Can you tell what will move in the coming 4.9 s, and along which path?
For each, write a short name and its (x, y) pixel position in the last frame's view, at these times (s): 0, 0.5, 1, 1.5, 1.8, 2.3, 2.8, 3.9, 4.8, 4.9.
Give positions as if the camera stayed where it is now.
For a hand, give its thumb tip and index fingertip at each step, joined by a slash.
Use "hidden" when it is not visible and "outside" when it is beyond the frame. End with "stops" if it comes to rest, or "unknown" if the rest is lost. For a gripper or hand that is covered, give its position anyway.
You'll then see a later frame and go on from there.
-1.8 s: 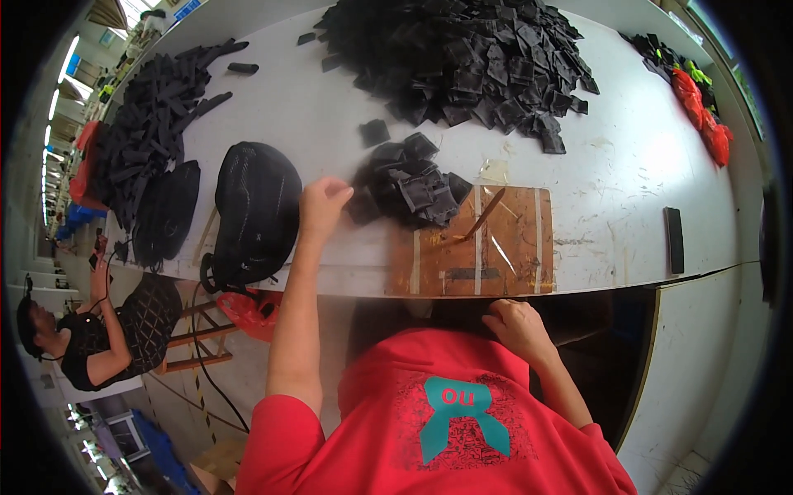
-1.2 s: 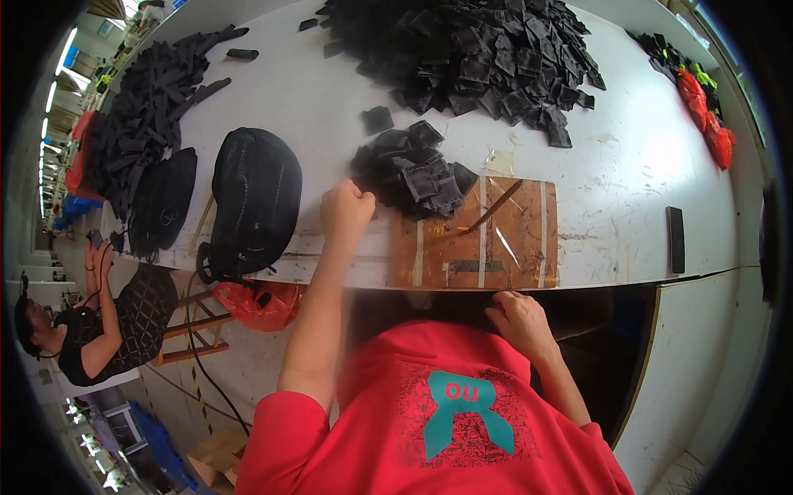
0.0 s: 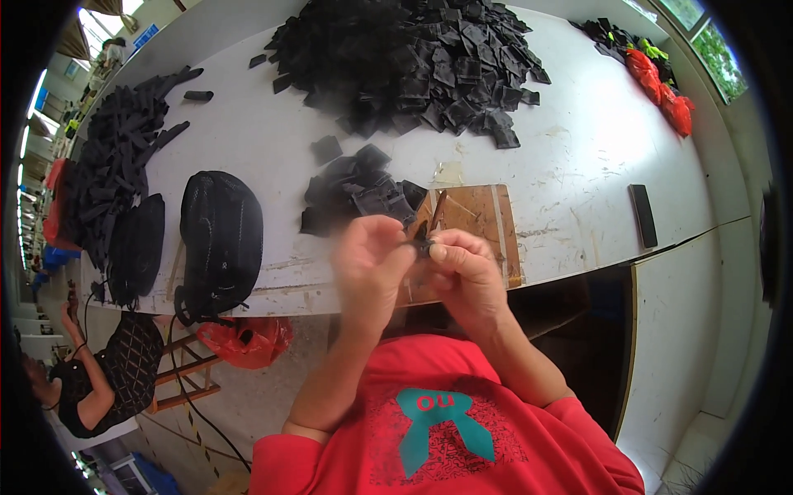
small black fabric piece: (420, 246) (425, 220) (429, 207) (432, 213) (440, 213) (414, 201) (420, 208) (518, 298) hidden hidden
small black fabric piece: (316, 222) (316, 222) (316, 222) (316, 222) (316, 222) (316, 222) (316, 222) (318, 220) (311, 223) (308, 240)
left hand: (405, 247)/(391, 223) (394, 208)/(415, 171) (405, 199)/(417, 179) (409, 204)/(418, 189) (420, 198)/(417, 158) (389, 199)/(392, 187) (400, 205)/(403, 192) (307, 229)/(297, 220) (310, 236)/(310, 231) (304, 236)/(303, 233)
right hand: (434, 247)/(432, 247) (444, 197)/(443, 217) (449, 182)/(443, 210) (440, 179)/(438, 214) (467, 192)/(467, 189) (431, 216)/(440, 192) (446, 220)/(446, 193) (534, 295)/(540, 312) (527, 320)/(527, 319) (517, 313)/(515, 310)

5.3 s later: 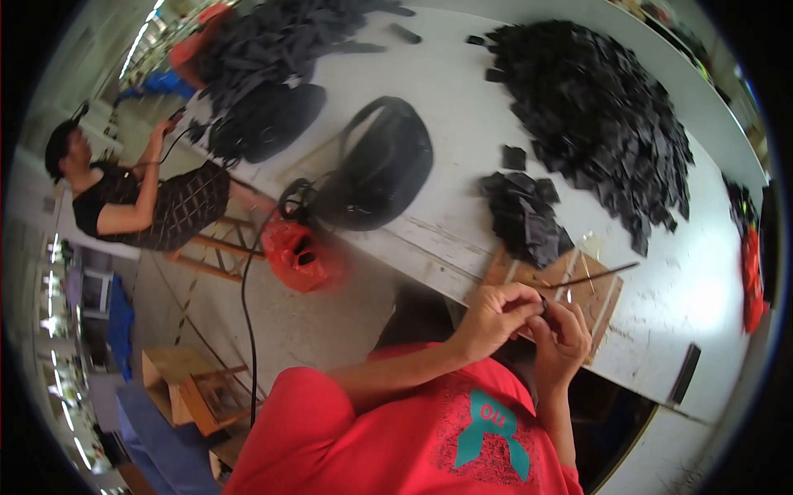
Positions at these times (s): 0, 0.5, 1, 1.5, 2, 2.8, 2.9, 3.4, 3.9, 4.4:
small black fabric piece: (543, 306) (560, 303) (558, 319) (594, 270) (590, 257) (594, 260) (601, 264) (604, 264) (610, 376) hidden
small black fabric piece: (513, 157) (513, 157) (513, 157) (513, 157) (513, 157) (513, 157) (513, 157) (513, 157) (506, 160) (540, 303)
left hand: (538, 307)/(541, 307) (551, 310)/(555, 296) (553, 304)/(562, 296) (593, 252)/(599, 241) (595, 235)/(598, 227) (606, 262)/(610, 251) (611, 265)/(618, 254) (611, 264)/(613, 259) (503, 148)/(490, 140) (529, 300)/(542, 310)
right hand: (530, 316)/(546, 301) (563, 309)/(563, 305) (576, 307)/(567, 323) (610, 258)/(596, 268) (596, 277)/(620, 260) (601, 278)/(615, 268) (602, 278)/(616, 265) (604, 274)/(616, 268) (614, 387)/(611, 403) (549, 368)/(536, 362)

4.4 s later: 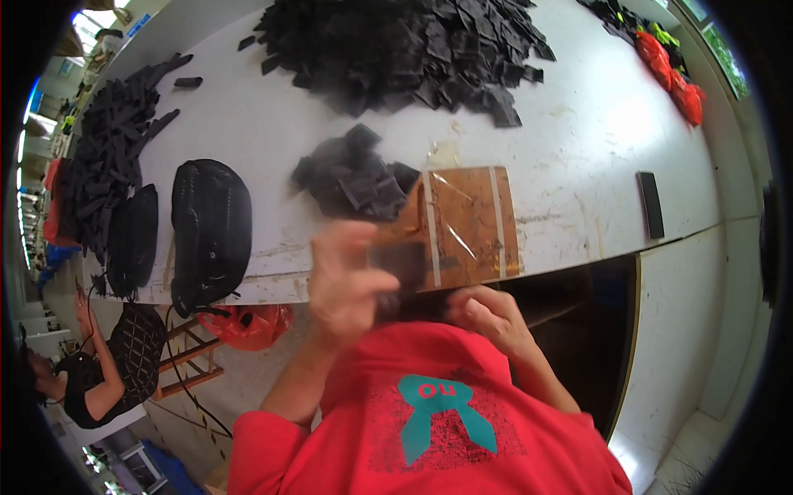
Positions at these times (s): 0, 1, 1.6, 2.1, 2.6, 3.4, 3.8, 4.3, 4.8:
small black fabric piece: (399, 264) (437, 282) (415, 270) (417, 266) (405, 270) (417, 201) (398, 190) (418, 194) (533, 290)
left hand: (374, 276)/(389, 280) (417, 284)/(418, 278) (408, 281)/(404, 275) (403, 281)/(395, 248) (363, 252)/(370, 230) (422, 202)/(423, 174) (348, 195)/(350, 180) (388, 203)/(387, 194) (294, 171)/(287, 170)
right hand: (468, 309)/(456, 307) (444, 257)/(436, 262) (418, 285)/(422, 271) (429, 266)/(426, 268) (420, 230)/(425, 258) (405, 237)/(439, 169) (417, 207)/(429, 183) (426, 202)/(432, 192) (538, 295)/(539, 303)

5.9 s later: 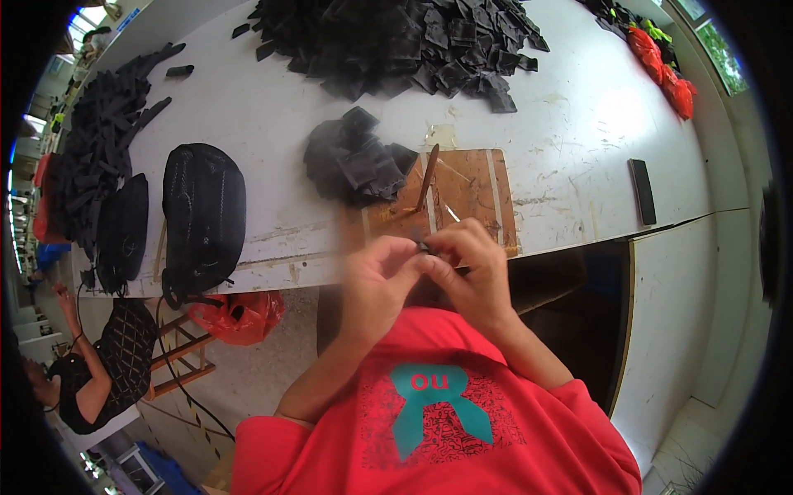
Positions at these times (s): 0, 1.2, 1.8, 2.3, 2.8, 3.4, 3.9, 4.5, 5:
small black fabric piece: (424, 246) (428, 169) (407, 163) (547, 134) hidden hidden hidden hidden hidden
small black fabric piece: (358, 121) (358, 121) (358, 121) (358, 121) (363, 112) (430, 271) (418, 239) (423, 238) (418, 166)
left hand: (418, 255)/(418, 255) (407, 160)/(393, 118) (357, 156)/(367, 152) (332, 113)/(330, 108) (351, 107)/(345, 107) (404, 254)/(411, 243) (406, 243)/(407, 239) (406, 247)/(404, 227) (384, 154)/(398, 148)
right hand: (423, 263)/(432, 244) (442, 149)/(436, 152) (427, 176)/(438, 160) (539, 167)/(539, 168) (522, 284)/(528, 287) (434, 258)/(429, 266) (429, 244)/(442, 224) (438, 237)/(436, 236) (431, 120)/(432, 163)

